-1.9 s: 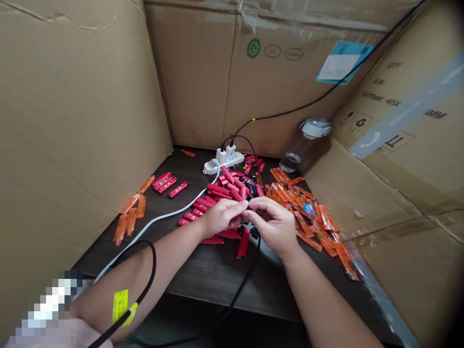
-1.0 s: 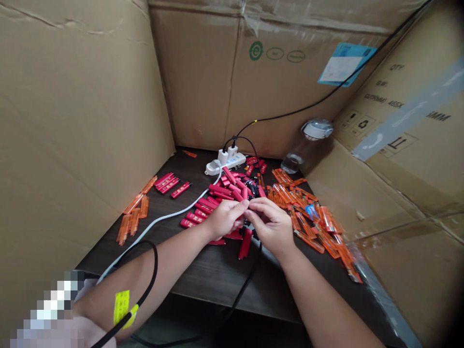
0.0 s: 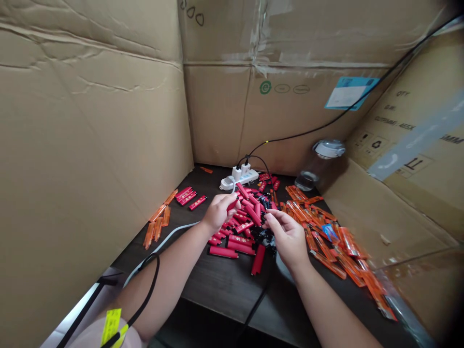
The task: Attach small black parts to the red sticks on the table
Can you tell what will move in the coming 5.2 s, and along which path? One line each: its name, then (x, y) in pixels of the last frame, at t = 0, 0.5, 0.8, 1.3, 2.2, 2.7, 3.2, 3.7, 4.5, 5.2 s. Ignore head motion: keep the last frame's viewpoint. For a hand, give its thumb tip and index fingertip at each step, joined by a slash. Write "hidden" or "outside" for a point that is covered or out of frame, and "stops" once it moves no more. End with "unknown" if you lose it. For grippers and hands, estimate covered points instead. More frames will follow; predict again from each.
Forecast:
red stick (lighter body): (232, 205) (200, 198) (201, 196) (201, 199) (200, 203) stops
red stick (lighter body): (258, 259) (258, 259) (258, 259) (258, 259) (267, 250) (268, 230) (242, 208) (241, 208) (243, 209) (244, 210)
left hand: (237, 193)/(239, 208) (201, 199)/(199, 198) (201, 200)/(198, 197) (205, 195)/(206, 192) (258, 233)/(270, 227) (266, 234)/(276, 221) (249, 209)/(251, 204) (249, 210)/(251, 203) (250, 212)/(253, 206) (251, 212)/(254, 207)
right hand: (267, 215)/(266, 212) (266, 217)/(264, 215) (267, 216)/(265, 216) (260, 235)/(263, 239) (263, 244)/(268, 243) (271, 220)/(275, 224) (266, 247)/(267, 245) (264, 247)/(263, 244) (269, 240)/(267, 235) (269, 239)/(267, 242)

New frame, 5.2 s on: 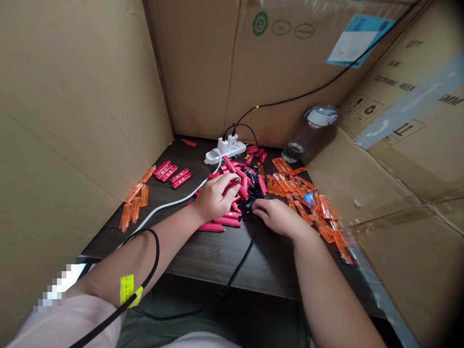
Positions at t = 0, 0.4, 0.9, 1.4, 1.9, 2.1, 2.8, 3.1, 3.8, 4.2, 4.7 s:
red stick (lighter body): (231, 185) (236, 191) (234, 190) (234, 189) (236, 193) (236, 194) (237, 200) (235, 199) (236, 193) stops
left hand: (238, 187)/(241, 181) (246, 195)/(243, 192) (252, 196)/(247, 196) (253, 196)/(246, 197) (250, 200)/(245, 204) (251, 203)/(246, 206) (254, 214)/(248, 216) (251, 212)/(246, 212) (249, 196)/(248, 194) stops
right hand: (255, 211)/(253, 214) (255, 204)/(251, 205) (254, 196)/(255, 189) (259, 191)/(255, 192) (259, 204)/(259, 206) (259, 204)/(260, 208) (261, 217)/(262, 219) (261, 211)/(260, 213) (254, 192)/(251, 194) (263, 191)/(260, 190) (255, 196)/(249, 195)

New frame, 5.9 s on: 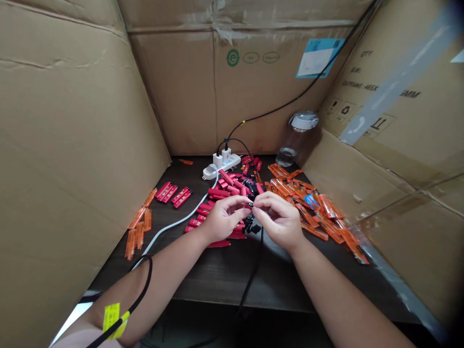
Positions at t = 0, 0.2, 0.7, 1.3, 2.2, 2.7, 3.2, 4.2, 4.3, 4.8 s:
red stick (lighter body): (239, 207) (240, 207) (236, 206) (224, 193) (224, 194) (223, 193) (223, 193) (219, 194) (221, 195) (233, 203)
left hand: (253, 211)/(253, 205) (253, 211)/(253, 204) (249, 208)/(250, 203) (235, 190)/(233, 187) (233, 191)/(233, 188) (234, 191)/(233, 188) (233, 191)/(233, 189) (231, 190)/(228, 189) (233, 193)/(230, 192) (249, 205)/(241, 204)
right hand: (255, 210)/(253, 210) (255, 211)/(253, 210) (256, 210)/(249, 209) (249, 231)/(249, 227) (252, 216)/(249, 217) (251, 217)/(246, 217) (252, 217)/(247, 216) (256, 241)/(256, 234) (256, 240)/(257, 236) (258, 204)/(257, 206)

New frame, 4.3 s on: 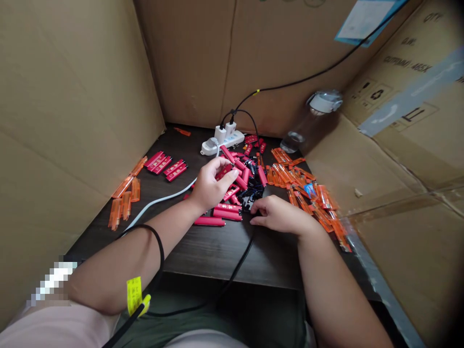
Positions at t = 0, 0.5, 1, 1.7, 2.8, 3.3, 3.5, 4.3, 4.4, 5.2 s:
red stick (lighter body): (224, 171) (237, 182) (235, 176) (226, 171) (227, 173) (236, 203) stops
left hand: (238, 171)/(234, 169) (255, 186)/(245, 184) (249, 180)/(246, 175) (240, 171)/(239, 170) (240, 173)/(239, 171) (241, 208)/(244, 207) (236, 207)/(237, 206) stops
right hand: (251, 222)/(252, 218) (266, 186)/(261, 188) (271, 177)/(267, 172) (247, 204)/(244, 206) (247, 196)/(245, 198) (250, 197)/(246, 198) (249, 202)/(245, 204) stops

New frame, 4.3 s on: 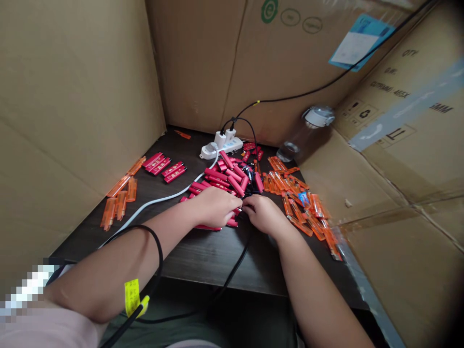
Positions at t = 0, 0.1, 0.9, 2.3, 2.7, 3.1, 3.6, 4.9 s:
red stick (lighter body): (231, 209) (231, 208) (231, 209) (229, 190) (230, 189) (229, 189) (228, 188) (236, 198)
left hand: (233, 212)/(233, 212) (233, 212)/(233, 212) (233, 212)/(233, 212) (250, 192)/(247, 199) (250, 194)/(245, 201) (249, 191)/(243, 197) (249, 189)/(245, 194) (242, 204)/(245, 203)
right hand: (245, 208)/(240, 209) (245, 208)/(240, 209) (245, 211)/(242, 212) (253, 196)/(253, 196) (251, 195)/(248, 199) (249, 192)/(247, 200) (251, 190)/(248, 197) (250, 196)/(250, 203)

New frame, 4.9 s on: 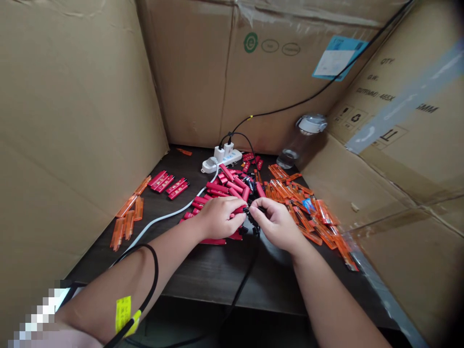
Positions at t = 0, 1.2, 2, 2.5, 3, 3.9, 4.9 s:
small black part: (247, 210) (247, 212) (245, 210) (251, 198) stops
left hand: (244, 216)/(246, 215) (244, 217)/(240, 219) (242, 216)/(241, 220) (246, 216)/(250, 215) (245, 214)/(249, 213) (246, 210)/(243, 218) (248, 208)/(250, 199)
right hand: (250, 207)/(250, 214) (250, 212)/(250, 218) (245, 210)/(250, 214) (261, 198)/(255, 195) (258, 203)/(256, 195) (255, 206)/(254, 196) (254, 203)/(253, 199)

